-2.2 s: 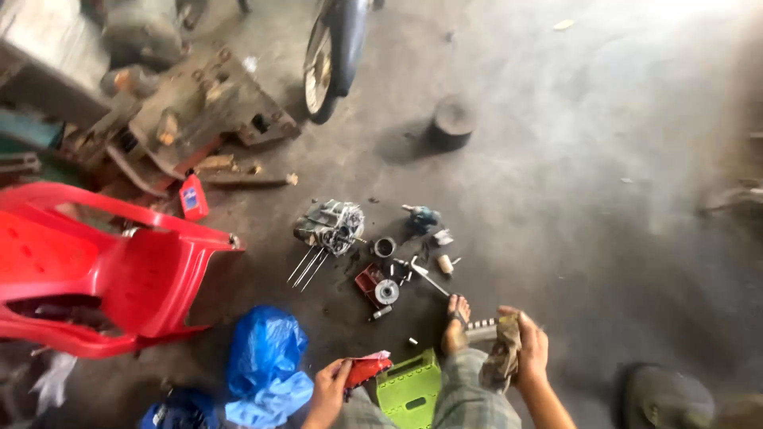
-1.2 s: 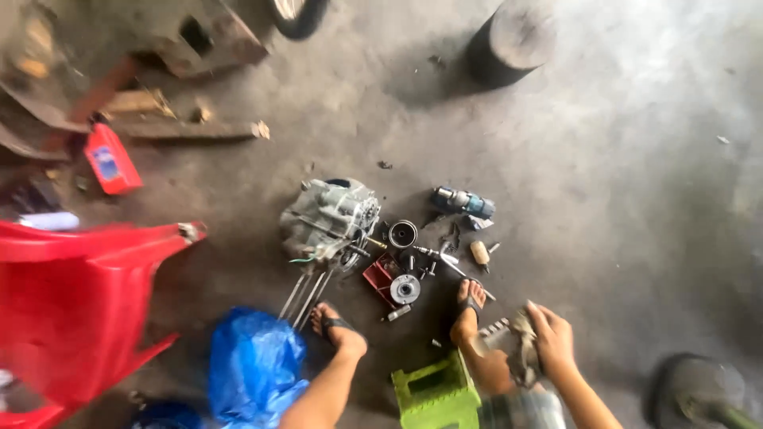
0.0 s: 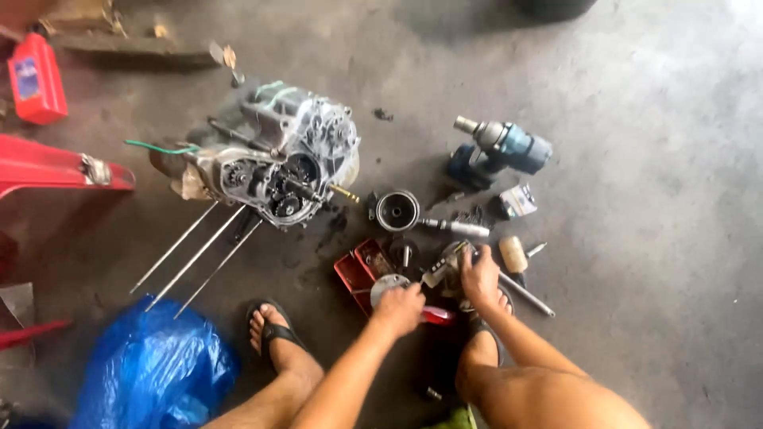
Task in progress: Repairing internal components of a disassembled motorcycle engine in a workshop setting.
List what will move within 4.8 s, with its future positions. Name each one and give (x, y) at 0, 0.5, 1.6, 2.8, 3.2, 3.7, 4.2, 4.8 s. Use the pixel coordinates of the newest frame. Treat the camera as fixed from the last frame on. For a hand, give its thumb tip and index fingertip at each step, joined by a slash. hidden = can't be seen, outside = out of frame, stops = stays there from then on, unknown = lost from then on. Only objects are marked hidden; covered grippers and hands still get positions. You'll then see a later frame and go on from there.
red and pink plastic packet: (436, 315) (424, 273) (476, 248) (493, 236) (450, 217) (441, 215) stops
metal timing chain: hidden hidden hidden (441, 212) (422, 211) (308, 153) (298, 181) (304, 175)
left hand: (422, 308)/(416, 301) (410, 287)/(409, 282) (464, 261)/(464, 256) (439, 207)/(434, 200) (432, 205)/(417, 190) (319, 74)/(313, 77) (292, 132)/(273, 125) (299, 124)/(283, 115)
right hand: (465, 247)/(476, 245) (461, 250)/(475, 232) (477, 239)/(477, 234) (511, 231)/(505, 236) (444, 237)/(460, 185) (293, 216)/(304, 212) (322, 214)/(320, 209) (325, 212)/(318, 214)

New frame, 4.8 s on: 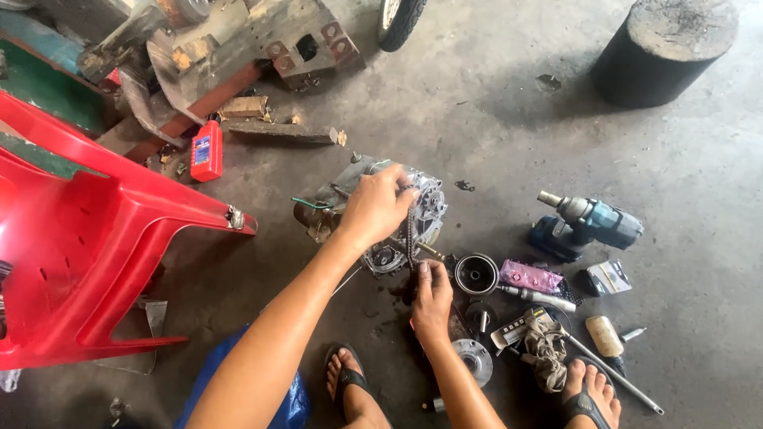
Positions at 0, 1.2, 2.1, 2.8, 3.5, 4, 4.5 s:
metal timing chain: (411, 232) (397, 211) (400, 235) (392, 244) (403, 248) (388, 244) (386, 247)
left hand: (418, 191)/(405, 184) (386, 163)/(374, 162) (383, 224)/(379, 213) (376, 220)/(377, 221) (382, 222)/(382, 222) (351, 289)/(355, 269) (362, 280)/(357, 276)
right hand: (422, 266)/(415, 267) (393, 256)/(406, 248) (378, 252)/(394, 251) (379, 266)/(380, 262) (368, 278)/(377, 266) (373, 280)/(375, 263) (380, 281)/(374, 265)

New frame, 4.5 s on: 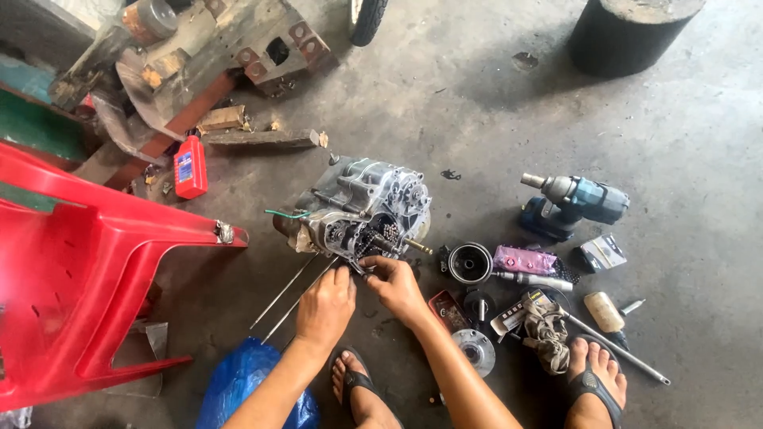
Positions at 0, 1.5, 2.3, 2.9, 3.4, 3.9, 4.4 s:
metal timing chain: (365, 247) (333, 301) (341, 296) (350, 270) stops
small clear plastic bag: hidden hidden hidden (337, 318) (356, 296) (365, 302) (375, 307)
small round chain guide roller: hidden hidden hidden (339, 315) (359, 299) (367, 304) (375, 303)
left hand: (348, 281)/(342, 278) (281, 357)/(275, 339) (300, 360)/(302, 356) (344, 278)/(359, 279) (346, 298)/(343, 271) (353, 294)/(354, 290) (368, 305)/(359, 298)
right hand: (368, 280)/(361, 264) (383, 234)/(386, 228) (343, 298)/(332, 302) (372, 295)/(356, 298) (378, 285)/(368, 281) (368, 293)/(364, 289) (378, 279)/(377, 283)

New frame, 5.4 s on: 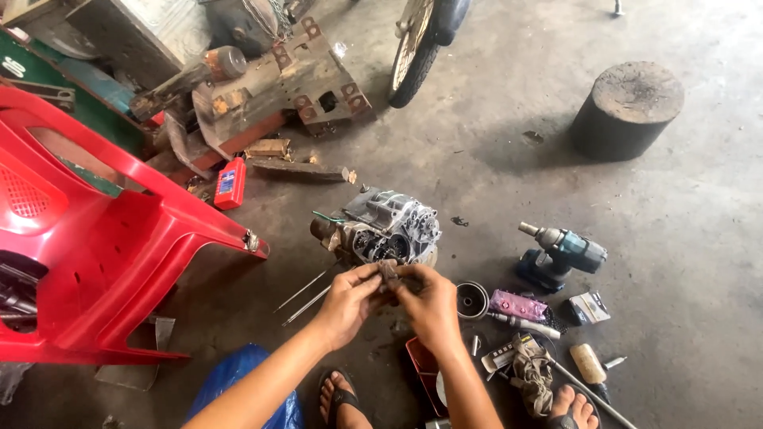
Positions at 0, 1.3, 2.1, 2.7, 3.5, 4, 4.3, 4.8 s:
small clear plastic bag: (389, 279) (406, 398) stops
small round chain guide roller: (389, 273) hidden hidden hidden (370, 312) (357, 324) hidden hidden
left hand: (377, 278)/(392, 267) (360, 269)/(358, 259) (336, 265)/(331, 265) (342, 283)/(336, 277) (352, 290)/(343, 278) (349, 292)/(341, 279) (351, 283)/(340, 271) (398, 295)/(395, 286)
right hand: (393, 284)/(394, 271) (390, 320)/(398, 304) (380, 274)/(384, 254) (381, 275)/(389, 252) (367, 307)/(377, 305) (345, 320)/(350, 320) (385, 334)/(392, 340) (500, 320)/(513, 319)

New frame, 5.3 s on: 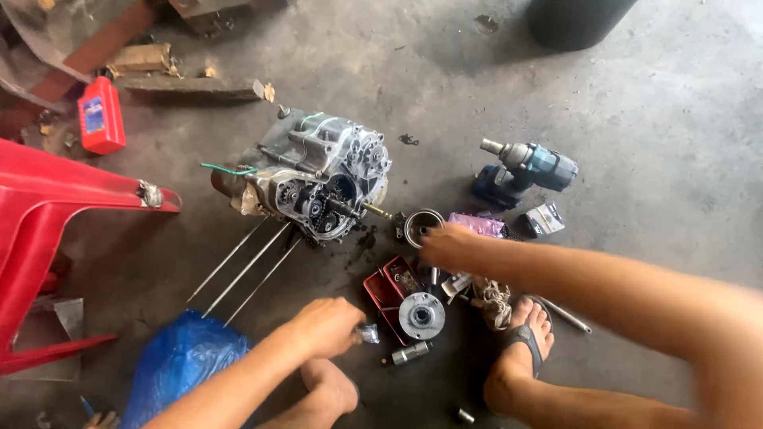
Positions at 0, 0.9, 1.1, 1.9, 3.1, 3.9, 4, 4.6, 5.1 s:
dirty beige rag: (491, 299) (491, 286) (490, 283) (501, 275) (497, 232) stops
small flat printed parts box: (457, 284) (457, 284) (457, 284) (477, 270) (474, 261) stops
left hand: (356, 342)/(358, 333) (406, 308)/(399, 296) (422, 295)/(416, 290) (463, 288)/(462, 281) (365, 256)/(373, 245) (353, 246)/(364, 231) (353, 244)/(367, 230) (353, 241)/(359, 231) (350, 240)/(355, 235)
right hand: (446, 265)/(443, 262) (474, 292)/(469, 276) (471, 299)/(471, 287) (494, 291)/(491, 272) (375, 245)/(378, 236) (356, 233)/(359, 224) (361, 235)/(366, 217) (366, 234)/(354, 190) (372, 218)/(357, 190)

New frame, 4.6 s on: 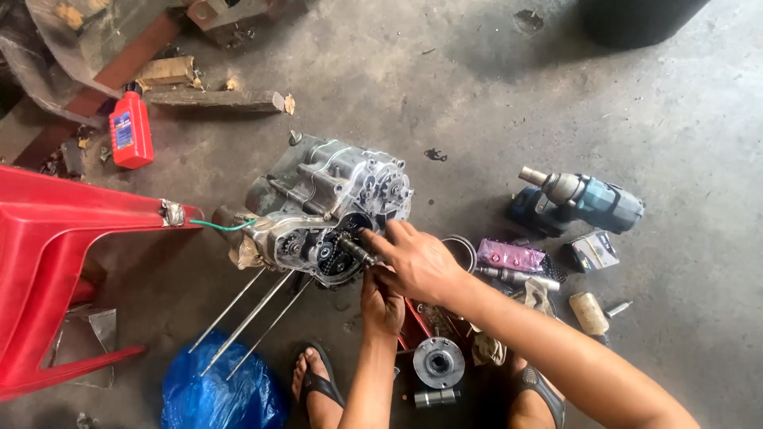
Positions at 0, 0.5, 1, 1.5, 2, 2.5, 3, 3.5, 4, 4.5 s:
dirty beige rag: (507, 328) (507, 328) (507, 328) (528, 315) (569, 325) (544, 330) (581, 320) (555, 338) (510, 313) (485, 276)
left hand: (369, 271)/(375, 259) (364, 273)/(370, 266) (371, 275)/(376, 260) (398, 291)/(402, 284) (429, 303)/(429, 299) (383, 278)/(373, 274) (475, 309)/(472, 298) (385, 287)/(383, 283) (425, 309)/(419, 300) (480, 294)/(472, 281)
right hand: (378, 278)/(365, 229) (385, 258)/(369, 227) (391, 255)/(369, 221) (488, 356)/(482, 318) (584, 327)/(596, 320) (541, 328)/(556, 312) (516, 302)/(516, 303) (564, 348)/(569, 333) (518, 341)/(525, 335) (492, 290)/(490, 292)

